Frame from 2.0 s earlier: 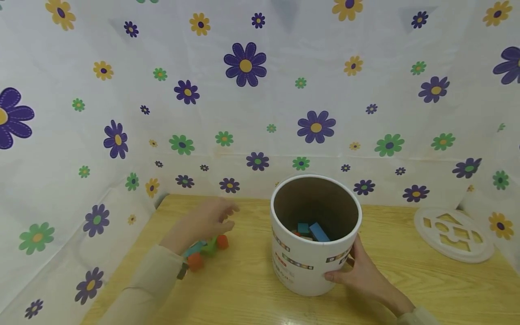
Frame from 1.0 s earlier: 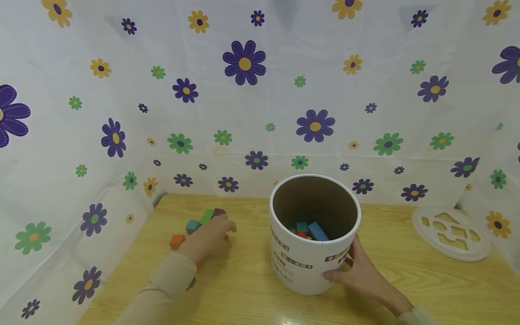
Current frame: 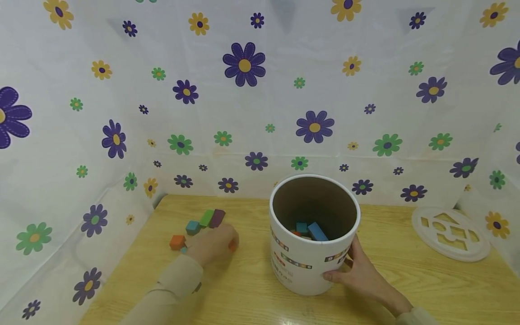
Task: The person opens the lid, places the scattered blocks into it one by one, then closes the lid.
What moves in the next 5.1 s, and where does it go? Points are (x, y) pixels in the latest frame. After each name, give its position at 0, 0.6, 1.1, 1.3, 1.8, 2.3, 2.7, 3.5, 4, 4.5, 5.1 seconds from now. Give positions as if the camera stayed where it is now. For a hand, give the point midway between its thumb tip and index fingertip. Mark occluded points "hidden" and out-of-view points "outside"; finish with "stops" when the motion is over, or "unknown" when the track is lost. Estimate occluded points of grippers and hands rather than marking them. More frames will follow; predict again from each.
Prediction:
red block: (232, 244) (229, 220) (233, 189) (243, 189) (276, 189) (305, 196) (309, 198) (305, 236) stops
green arch block: (210, 242) (210, 242) (210, 242) (210, 242) (210, 242) (210, 242) (210, 242) (210, 242) (210, 242) (221, 240) (229, 243)
left hand: (226, 243) (227, 219) (233, 191) (243, 190) (273, 191) (298, 198) (302, 200) (248, 196) (211, 233) (220, 238) (228, 243)

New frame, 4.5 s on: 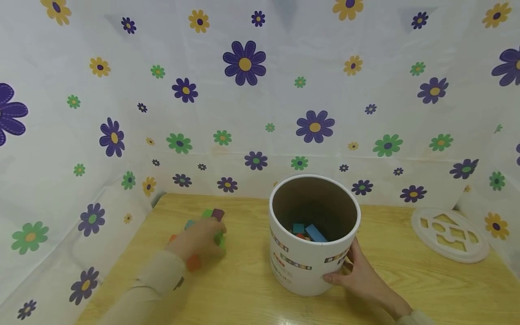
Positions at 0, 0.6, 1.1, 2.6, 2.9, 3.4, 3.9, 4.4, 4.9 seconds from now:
green arch block: (221, 241) (229, 244) (229, 234) (296, 196) (309, 200) (316, 200) hidden hidden hidden
left hand: (219, 238) (227, 243) (227, 231) (289, 198) (303, 203) (309, 202) (304, 197) (234, 201) (198, 249)

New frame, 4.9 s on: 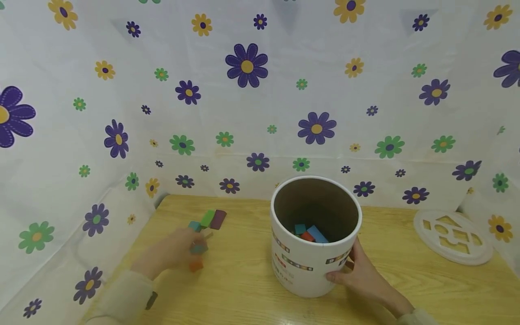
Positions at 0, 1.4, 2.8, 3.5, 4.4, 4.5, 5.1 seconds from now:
orange cube block: (196, 264) (211, 264) (242, 191) (285, 193) (305, 201) (305, 211) hidden
left hand: (200, 249) (207, 265) (242, 195) (280, 197) (298, 204) (298, 202) (246, 194)

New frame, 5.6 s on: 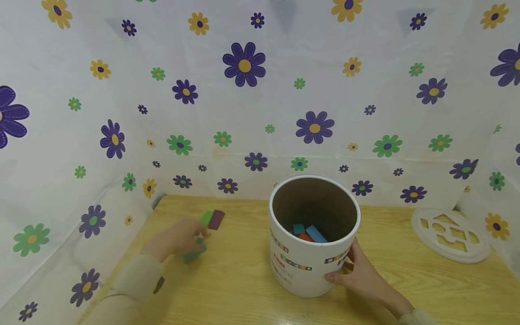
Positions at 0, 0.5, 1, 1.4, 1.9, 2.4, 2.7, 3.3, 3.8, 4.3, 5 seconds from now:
teal arch block: (194, 252) (205, 253) (206, 254) (207, 251) (215, 218) (243, 197) (267, 190) (306, 200) (314, 200) (316, 233) (316, 233)
left hand: (201, 236) (203, 249) (203, 253) (205, 248) (216, 217) (244, 196) (266, 190) (301, 200) (309, 200) (290, 183) (223, 200)
right hand: (318, 242) (318, 241) (318, 242) (318, 241) (320, 234) stops

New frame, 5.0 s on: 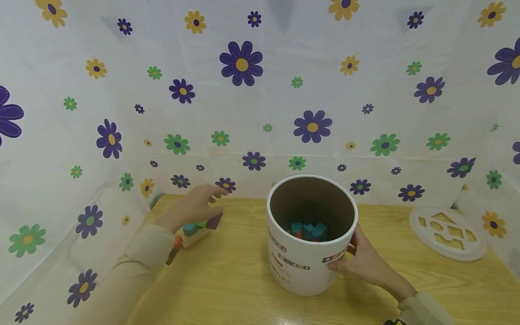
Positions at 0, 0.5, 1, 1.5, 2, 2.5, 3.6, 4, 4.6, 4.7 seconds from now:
purple block: (214, 220) (215, 218) (224, 228) (232, 231) (232, 231) (230, 229) (274, 188) (303, 190) (313, 194) (313, 194)
left hand: (221, 199) (215, 209) (223, 221) (228, 232) (228, 233) (229, 231) (272, 191) (299, 194) (309, 197) (308, 196)

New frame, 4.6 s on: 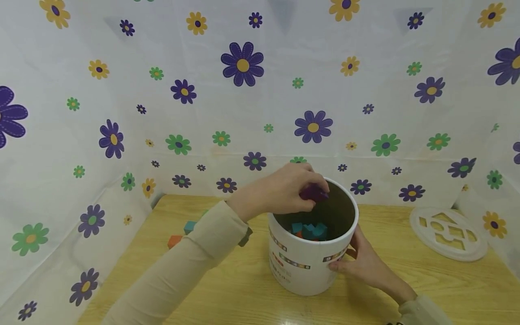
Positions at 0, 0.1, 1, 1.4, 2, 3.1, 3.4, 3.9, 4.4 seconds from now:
plain wooden plank block: hidden hidden hidden (199, 237) (199, 237) (210, 242) (213, 243) (214, 245) (218, 230)
left hand: (310, 196) (309, 196) (259, 186) (226, 207) (202, 229) (197, 240) (207, 239) (210, 241) (215, 226)

